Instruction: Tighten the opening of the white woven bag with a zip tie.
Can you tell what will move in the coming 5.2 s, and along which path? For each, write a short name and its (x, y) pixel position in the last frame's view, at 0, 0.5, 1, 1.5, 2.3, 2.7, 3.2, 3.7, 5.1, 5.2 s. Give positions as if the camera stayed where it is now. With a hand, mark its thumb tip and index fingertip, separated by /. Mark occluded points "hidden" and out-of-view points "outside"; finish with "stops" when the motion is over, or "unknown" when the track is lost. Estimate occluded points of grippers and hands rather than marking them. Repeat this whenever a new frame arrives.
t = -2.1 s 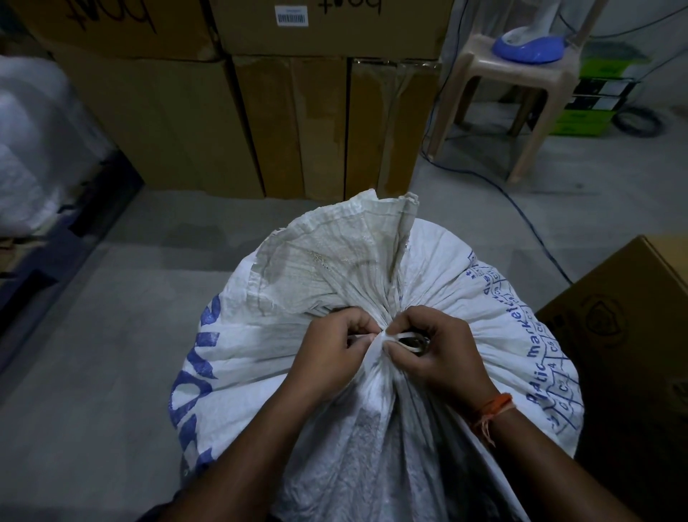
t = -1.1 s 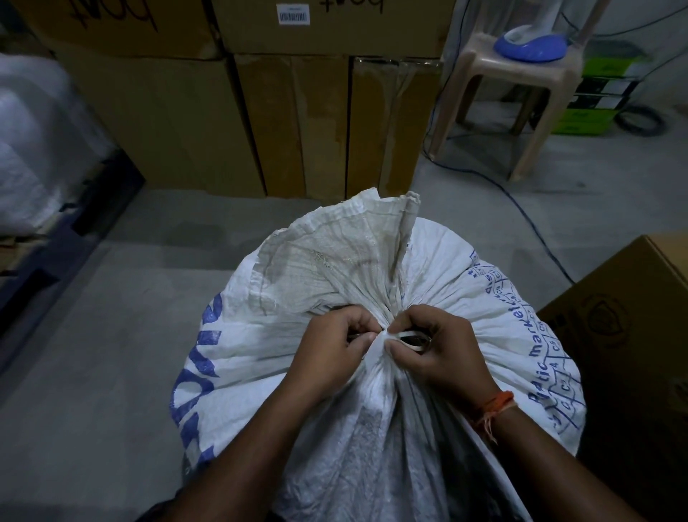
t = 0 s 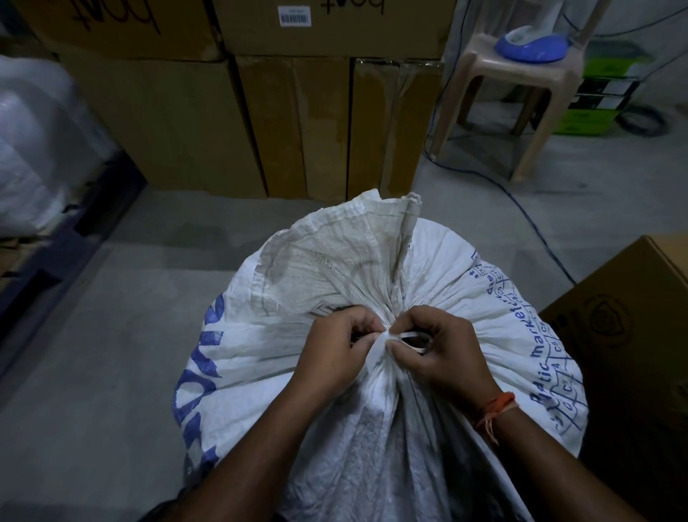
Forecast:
left hand: (378, 334)/(381, 335) (375, 335)/(376, 334) (378, 335)/(381, 337) (378, 336)/(382, 339) (370, 334)/(374, 336) (374, 336)/(380, 338) (376, 336)/(377, 337) (377, 327)/(382, 338) (396, 353)/(379, 340) (392, 349)/(375, 341)
right hand: (394, 343)/(395, 338) (393, 344)/(396, 338) (394, 343)/(395, 337) (393, 343)/(395, 337) (393, 344)/(396, 337) (393, 344)/(395, 338) (393, 344)/(396, 338) (392, 342)/(397, 335) (412, 348)/(420, 357) (408, 349)/(417, 359)

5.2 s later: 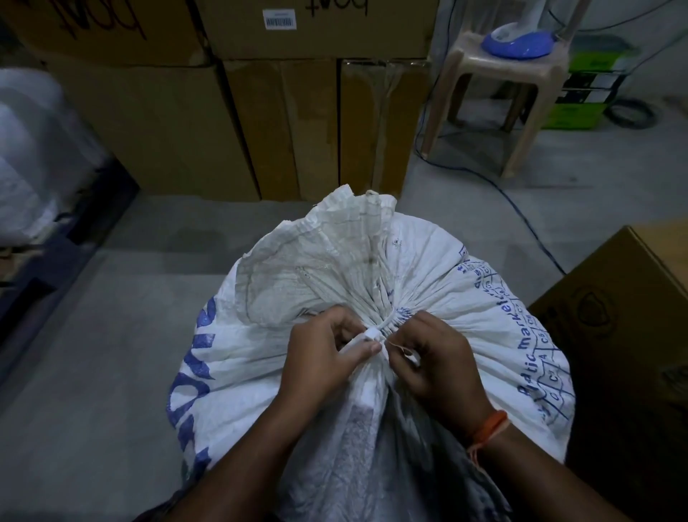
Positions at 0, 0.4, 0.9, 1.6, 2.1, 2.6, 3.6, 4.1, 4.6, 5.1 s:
left hand: (380, 345)/(363, 338) (375, 340)/(370, 331) (365, 346)/(370, 337) (363, 342)/(364, 338) (354, 345)/(364, 339) (360, 343)/(362, 338) (361, 343)/(362, 338) (361, 344)/(363, 340) (360, 344)/(362, 340) (362, 349)/(362, 345)
right hand: (395, 345)/(403, 354) (393, 341)/(398, 348) (392, 344)/(397, 353) (389, 345)/(406, 353) (388, 342)/(400, 352) (385, 341)/(400, 347) (393, 343)/(391, 344) (388, 342)/(389, 347) (389, 341)/(404, 348) (387, 346)/(398, 353)

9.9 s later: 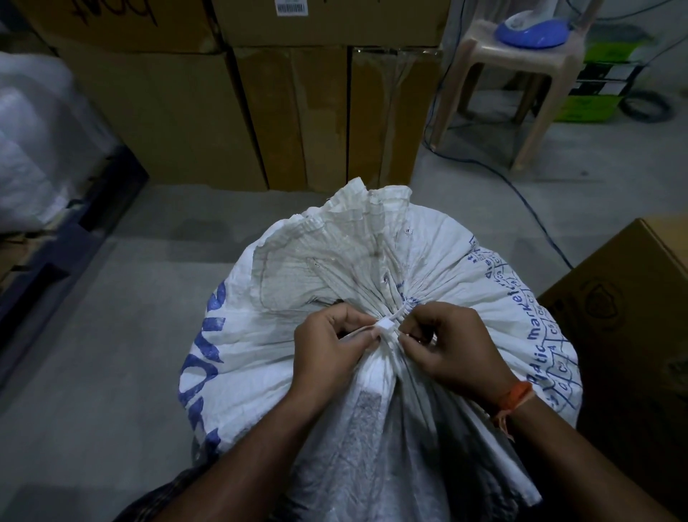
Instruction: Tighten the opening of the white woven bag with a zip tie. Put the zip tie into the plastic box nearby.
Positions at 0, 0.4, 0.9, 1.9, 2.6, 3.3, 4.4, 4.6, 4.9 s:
white zip tie: (390, 327) (391, 324) (392, 324) (386, 326) (460, 360) (556, 400) outside outside outside
white woven bag: (380, 358) (380, 358) (379, 356) (381, 357) (377, 355) (362, 344) (388, 287) stops
left hand: (378, 334)/(373, 327) (380, 332)/(375, 325) (377, 324)/(374, 324) (358, 326)/(357, 329) (411, 411)/(433, 394) (436, 344)/(469, 346) outside outside outside
right hand: (406, 337)/(415, 343) (407, 336)/(411, 340) (408, 333)/(416, 340) (403, 330)/(382, 322) (456, 367)/(456, 375) (611, 466)/(606, 491) outside outside outside

